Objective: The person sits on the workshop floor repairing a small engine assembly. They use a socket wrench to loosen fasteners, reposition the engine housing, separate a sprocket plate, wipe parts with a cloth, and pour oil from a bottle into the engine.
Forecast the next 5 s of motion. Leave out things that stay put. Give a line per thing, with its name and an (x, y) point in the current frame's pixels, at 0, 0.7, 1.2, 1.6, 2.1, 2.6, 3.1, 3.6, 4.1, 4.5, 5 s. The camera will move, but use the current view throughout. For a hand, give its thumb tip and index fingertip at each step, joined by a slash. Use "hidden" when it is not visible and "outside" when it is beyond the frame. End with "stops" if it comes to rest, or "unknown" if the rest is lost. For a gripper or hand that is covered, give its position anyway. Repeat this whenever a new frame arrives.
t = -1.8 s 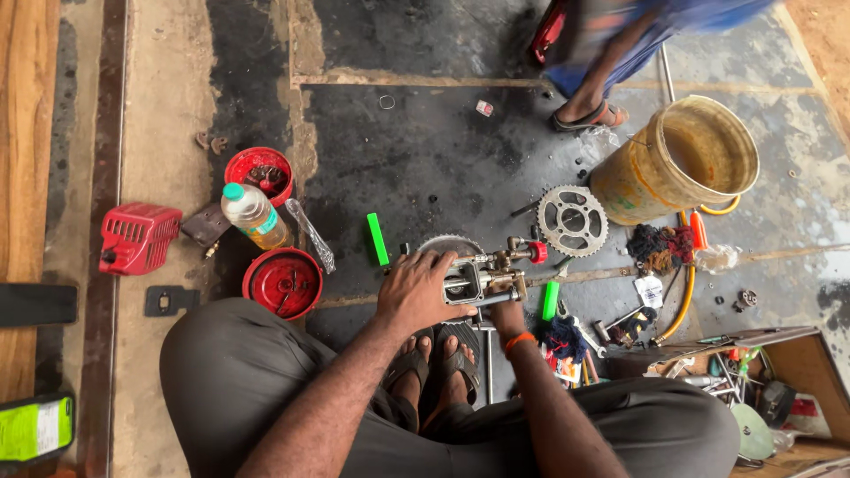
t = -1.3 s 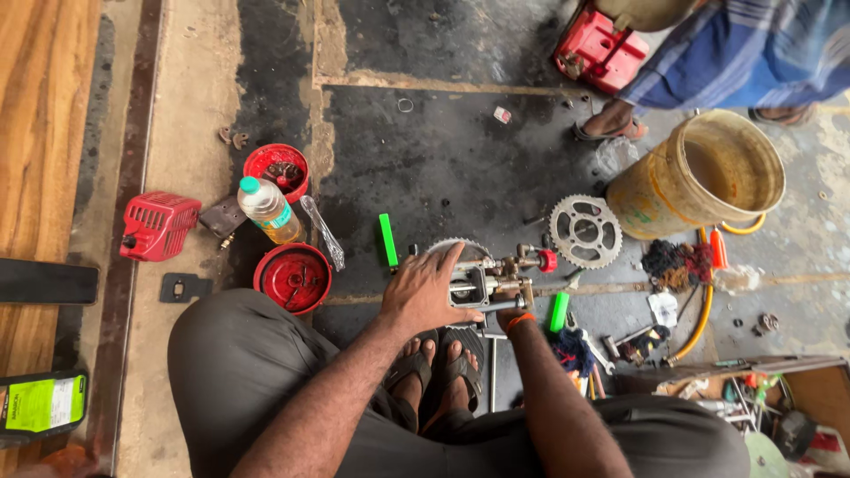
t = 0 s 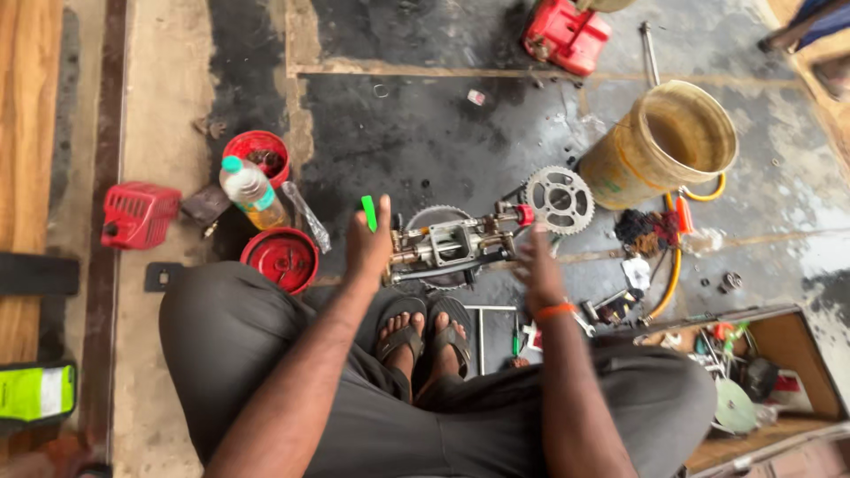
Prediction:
metal pump assembly with red knob: (452, 247) (467, 222) stops
square metal cover with yellow center: hidden (279, 322) (279, 322) (288, 310) (277, 316) (196, 297) (275, 255) (458, 236) (446, 255) (462, 252) (404, 225)
left hand: (385, 191)/(372, 211) (398, 339)/(410, 333) (348, 340)/(352, 337) (308, 304)/(262, 310) (291, 307)/(244, 314) (226, 297)/(171, 278) (307, 278)/(266, 205) (474, 240)/(443, 182) (438, 218)/(474, 241) (484, 264)/(472, 210) (374, 189)/(417, 199)
right hand: (544, 223)/(531, 224) (620, 298)/(624, 290) unknown

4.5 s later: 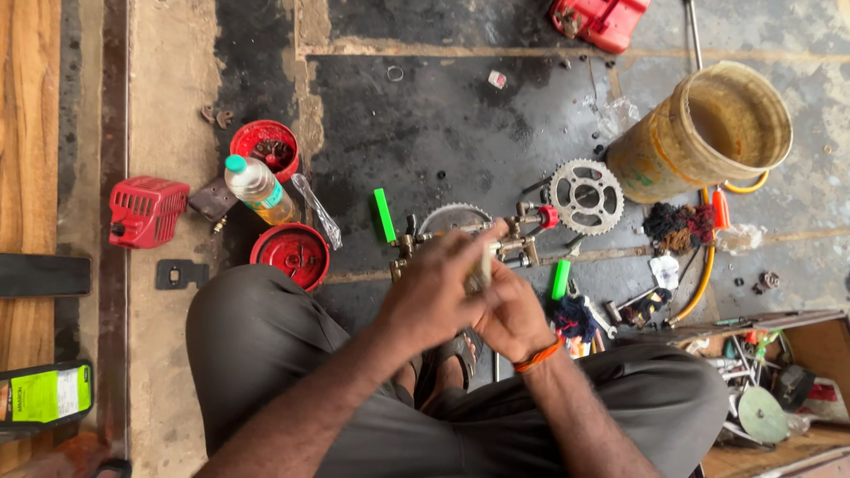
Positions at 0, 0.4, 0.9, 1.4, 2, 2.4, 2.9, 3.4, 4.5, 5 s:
square metal cover with yellow center: (481, 271) (418, 242) (433, 237) (434, 243) (440, 241) (444, 252) (434, 249) (419, 291) hidden (457, 272)
dark blue cloth: (574, 319) (574, 319) (574, 319) (574, 319) (592, 282) (589, 287) (430, 262) (473, 265) (477, 304) (455, 300)
small dark screws: hidden (537, 295) (521, 310) (507, 322) stops
left hand: (505, 285)/(493, 222) (386, 200)/(433, 205) (397, 192)/(448, 204) (407, 202)/(447, 212) (419, 200)/(476, 219) (432, 209)/(482, 227) (428, 228)/(447, 235) (407, 242)/(431, 252) (457, 268)/(481, 248) (448, 235)/(485, 250)
right hand: (490, 262)/(463, 254) (586, 261)/(526, 253) (505, 317)/(502, 318) (508, 322)/(518, 309) (599, 275)/(616, 285) (631, 255)/(606, 253) (441, 297)/(442, 265) (446, 307)/(429, 273) (453, 304)/(464, 275) (473, 325)/(463, 299)

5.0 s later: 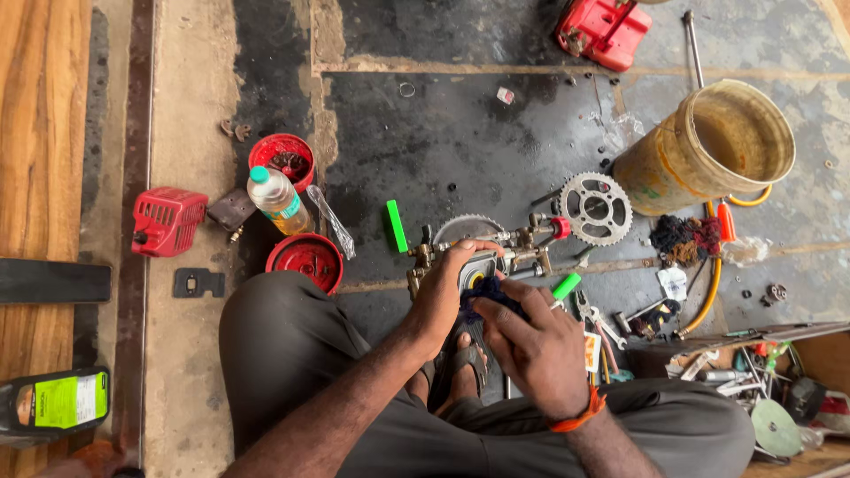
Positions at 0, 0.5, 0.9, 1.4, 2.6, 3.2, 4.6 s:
square metal cover with yellow center: (477, 278) (469, 283) (479, 265) (464, 274) (490, 308) (490, 310) (506, 295)
dark blue cloth: (487, 299) (494, 269) (479, 344) (458, 350) (507, 307) (506, 321) (504, 395)
left hand: (465, 243)/(501, 258) (460, 253)/(490, 255) (476, 264)/(488, 248) (454, 273)/(477, 250) (481, 267)/(512, 284) (485, 275)/(504, 284) (514, 301)/(523, 278)
right hand: (490, 330)/(482, 304) (494, 302)/(490, 277) (474, 315)/(467, 302) (453, 327)/(445, 320) (525, 335)/(506, 306) (505, 324)/(513, 311) (518, 347)/(489, 321)

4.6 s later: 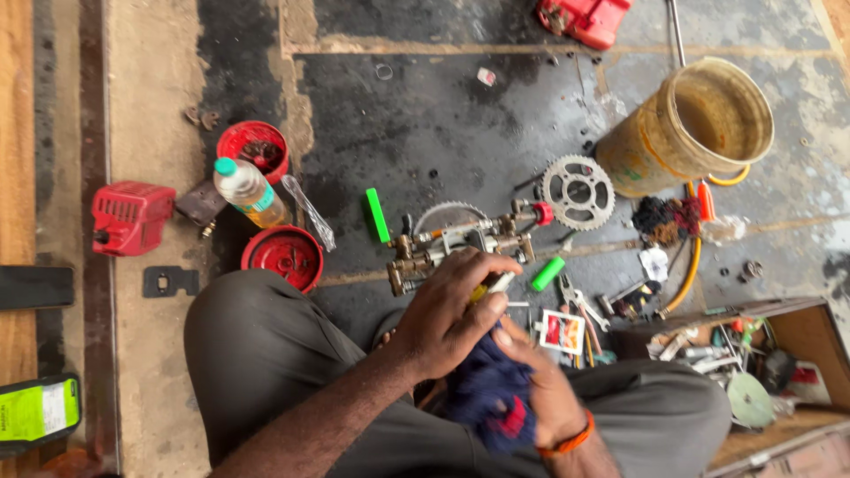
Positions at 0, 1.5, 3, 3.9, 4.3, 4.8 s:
square metal cover with yellow center: (489, 288) (438, 301) (473, 290) (415, 275) (416, 257) (451, 241)
dark blue cloth: (489, 388) (452, 321) (466, 359) (449, 261) (393, 287) (426, 283)
left hand: (497, 294)/(506, 269) (438, 271)/(462, 272) (446, 241)/(497, 250) (417, 246)/(440, 239) (378, 214)/(435, 217) (418, 222)/(473, 229)
right hand: (503, 339)/(473, 313) (444, 352)/(442, 311) (506, 301)/(476, 292) (449, 239)/(460, 231) (382, 318)/(399, 270) (421, 307)/(435, 258)

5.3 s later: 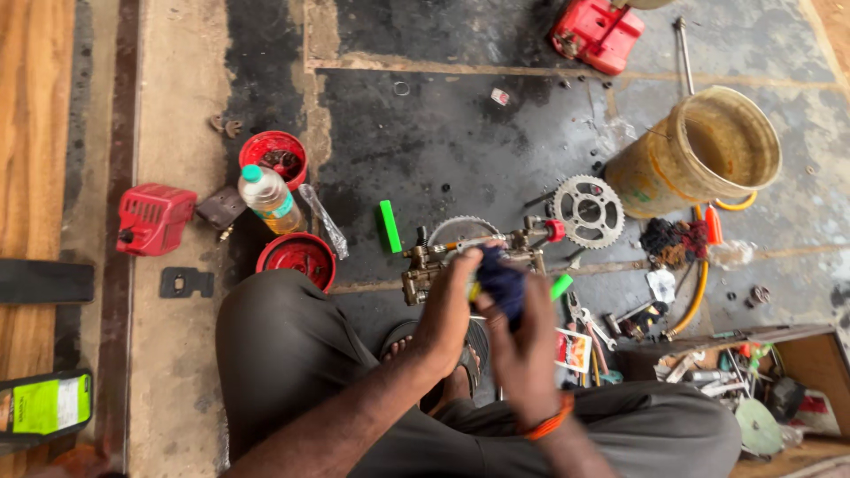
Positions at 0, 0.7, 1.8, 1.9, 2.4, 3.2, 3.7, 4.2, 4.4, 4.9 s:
square metal cover with yellow center: (474, 285) hidden (464, 293) (457, 278) (447, 280) (448, 263) (460, 277) (465, 275) (469, 292) (436, 288)
dark blue cloth: (501, 280) (505, 300) (490, 317) (457, 346) (477, 308) (495, 286) (450, 325) (473, 319) (479, 336) (473, 336)
left hand: (469, 244)/(504, 241) (476, 260)/(499, 285) (475, 258)/(491, 261) (458, 234)/(482, 245) (444, 242)/(468, 246) (428, 229)/(459, 231) (442, 243)/(474, 245) (453, 251)/(487, 256) (469, 270)/(488, 267) (431, 248)/(439, 258)
right hand: (487, 307)/(502, 276) (499, 308)/(512, 291) (487, 322)/(492, 303) (461, 346)/(463, 323) (473, 332)/(480, 297) (488, 307)/(495, 285) (451, 331)/(470, 299) (463, 345)/(470, 313) (469, 353)/(477, 319) (458, 341)/(472, 319)

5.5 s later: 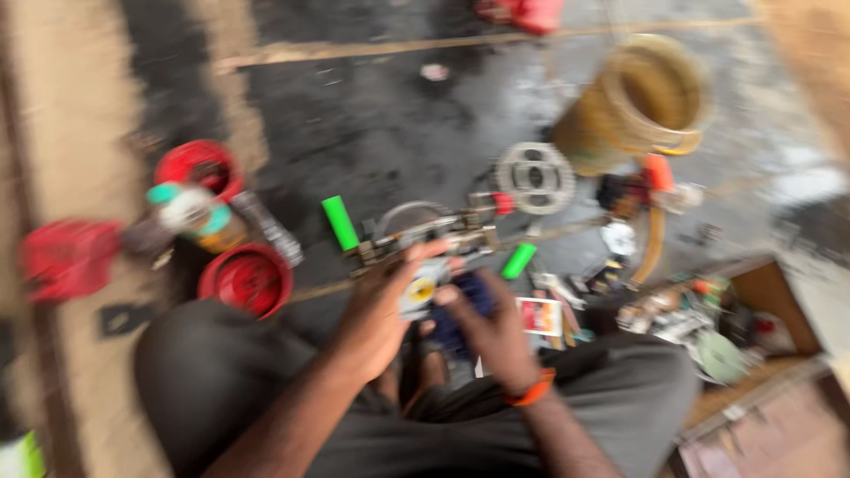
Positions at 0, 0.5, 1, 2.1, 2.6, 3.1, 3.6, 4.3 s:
square metal cover with yellow center: (422, 288) (418, 269) (394, 261) (438, 274) (425, 281) (402, 260) (411, 289) (375, 345)
dark blue cloth: (462, 312) (428, 302) (438, 324) (441, 351) (474, 329) (540, 293) (510, 289) (510, 289)
left hand: (410, 254)/(444, 249) (401, 244)/(441, 241) (382, 236)/(398, 221) (446, 274)/(456, 250) (418, 247)/(446, 239) (390, 250)/(416, 238) (408, 276)/(413, 278) (268, 228)/(275, 214)
right hand: (446, 298)/(453, 294) (420, 313)/(425, 279) (434, 330)/(439, 302) (441, 353)/(426, 305) (480, 356)/(482, 325) (533, 292)/(542, 275) (432, 330)/(458, 263) (361, 359)/(374, 324)

